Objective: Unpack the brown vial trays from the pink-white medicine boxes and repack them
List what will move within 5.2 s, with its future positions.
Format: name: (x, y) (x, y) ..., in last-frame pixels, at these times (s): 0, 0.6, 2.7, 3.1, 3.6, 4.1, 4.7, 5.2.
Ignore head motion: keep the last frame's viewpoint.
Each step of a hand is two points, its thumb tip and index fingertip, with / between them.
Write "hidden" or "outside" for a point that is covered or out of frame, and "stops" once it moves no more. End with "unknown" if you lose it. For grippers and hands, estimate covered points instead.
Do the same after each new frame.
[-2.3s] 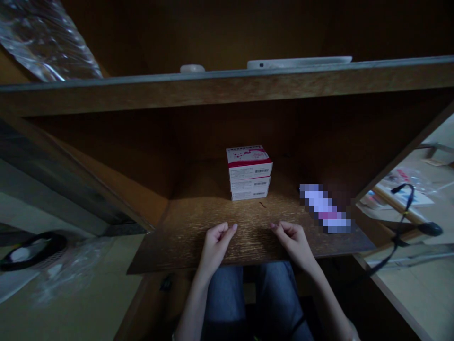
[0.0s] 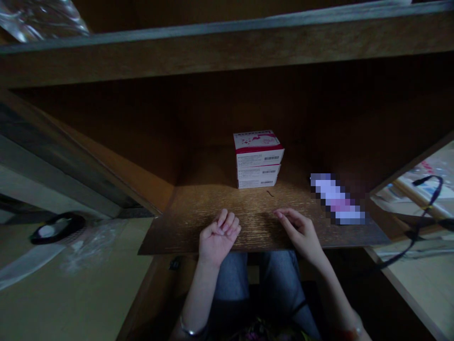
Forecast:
pink-white medicine box: (258, 147) (258, 147) (257, 146) (264, 159) (262, 168) (265, 179) (259, 180) (251, 179)
left hand: (224, 233)/(215, 229) (226, 235)/(216, 227) (238, 171)/(242, 162) (238, 178)/(238, 179) (250, 183)/(243, 173) (241, 185)/(239, 176) (231, 187)/(226, 174) (239, 187)/(225, 168)
right hand: (278, 214)/(273, 216) (278, 214)/(273, 216) (283, 163)/(274, 159) (296, 170)/(292, 178) (293, 179)/(289, 174) (300, 182)/(290, 170) (294, 189)/(303, 164) (290, 185)/(275, 178)

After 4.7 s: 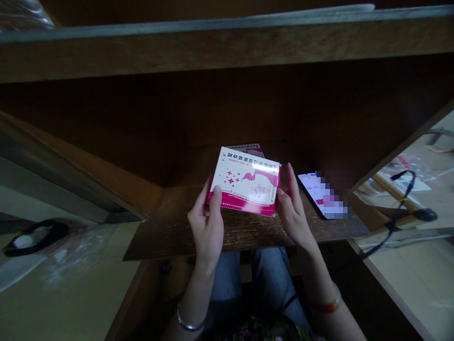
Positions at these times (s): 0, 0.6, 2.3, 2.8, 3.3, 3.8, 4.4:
pink-white medicine box: (245, 181) (238, 179) hidden hidden (165, 207) stops
folded white leaflet: hidden hidden (273, 209) (268, 206) (265, 202) (279, 196) (299, 189)
right hand: (279, 188)/(288, 163) (276, 185)/(263, 178) (269, 200)/(267, 198) (259, 197)/(257, 198) (256, 192)/(256, 190) (272, 190)/(274, 181) (288, 198)/(291, 180)

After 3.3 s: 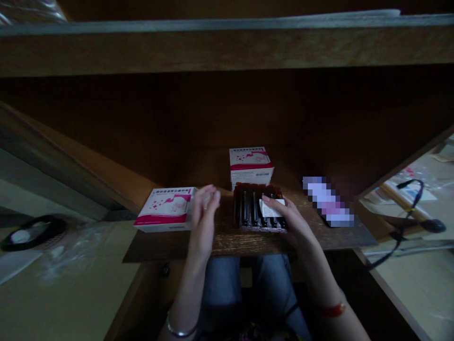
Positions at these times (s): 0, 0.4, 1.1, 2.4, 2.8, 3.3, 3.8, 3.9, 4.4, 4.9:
pink-white medicine box: (250, 161) (250, 161) (250, 161) (250, 161) (250, 161) (250, 161) (253, 154) (257, 148) (261, 154) (263, 164)
folded white leaflet: (272, 207) (286, 202) (306, 195) (302, 195) (299, 192) (309, 190) stops
left hand: (215, 195)/(212, 189) (244, 201)/(236, 189) (238, 204)/(228, 195) (240, 204)/(231, 195) (239, 203)/(232, 195) (228, 173)/(229, 169) (240, 176)/(235, 164) (240, 177)/(237, 164) (235, 182)/(229, 177) (242, 179)/(227, 155)
right hand: (262, 197)/(261, 194) (278, 194)/(279, 186) (293, 203)/(297, 185) (323, 196)/(307, 189) (319, 193)/(303, 185) (272, 173)/(269, 163) (279, 169)/(275, 166) (287, 168)/(285, 166) (293, 172)/(298, 156) (294, 167)/(281, 164)

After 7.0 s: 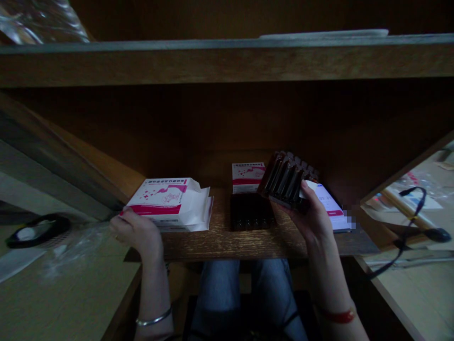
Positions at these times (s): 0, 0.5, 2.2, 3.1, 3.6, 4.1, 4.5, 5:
brown vial tray: (287, 181) (283, 188) (253, 204) stops
folded white leaflet: (307, 189) (302, 190) (273, 197) (296, 192) stops
left hand: (127, 211)/(128, 218) (122, 210)/(99, 212) unknown
right hand: (300, 182)/(294, 178) (291, 185)/(287, 183) (275, 192)/(277, 194) (303, 198)/(297, 197) (283, 193)/(282, 177) (257, 230)/(269, 182) (257, 231)/(267, 185) (271, 208)/(277, 175)

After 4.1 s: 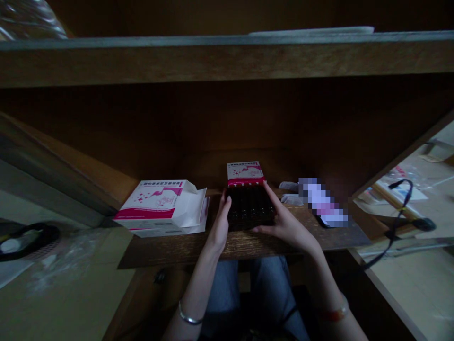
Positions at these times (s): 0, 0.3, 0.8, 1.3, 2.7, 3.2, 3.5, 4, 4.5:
pink-white medicine box: (245, 172) (245, 172) (245, 172) (246, 173) (259, 166) (263, 162) (251, 155) (275, 145) (158, 163)
brown vial tray: (250, 204) (250, 204) (255, 214) stops
brown vial tray: hidden hidden hidden hidden hidden hidden hidden (304, 195) (294, 187)
right hand: (254, 230)/(264, 181) (254, 230)/(262, 184) (267, 207)/(272, 174) (259, 177)/(256, 180) (281, 179)/(281, 162) (298, 169)/(284, 163) (292, 175)/(298, 157) (315, 168)/(291, 166) (310, 180)/(307, 179)

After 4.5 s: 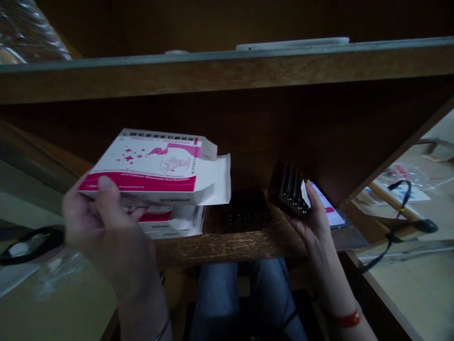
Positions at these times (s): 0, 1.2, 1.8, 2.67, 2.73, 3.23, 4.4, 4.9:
pink-white medicine box: (152, 169) (141, 196) stops
brown vial tray: (289, 189) (276, 193) (247, 193) (240, 197) (239, 197) (239, 198) hidden (243, 196)
folded white leaflet: (306, 193) (290, 196) (266, 194) (260, 193) (259, 194) (269, 194) (286, 194) (285, 195)
left hand: (112, 183)/(106, 176) (114, 206)/(77, 203) (250, 206)/(224, 171) (239, 201)/(216, 183) (237, 200)/(216, 183) (241, 207)/(215, 183) unknown
right hand: (304, 183)/(301, 182) (289, 183)/(285, 180) (269, 178)/(271, 173) (260, 189)/(261, 184) (258, 190)/(260, 185) (269, 197)/(270, 200) (290, 194)/(284, 188) (274, 212)/(270, 195)

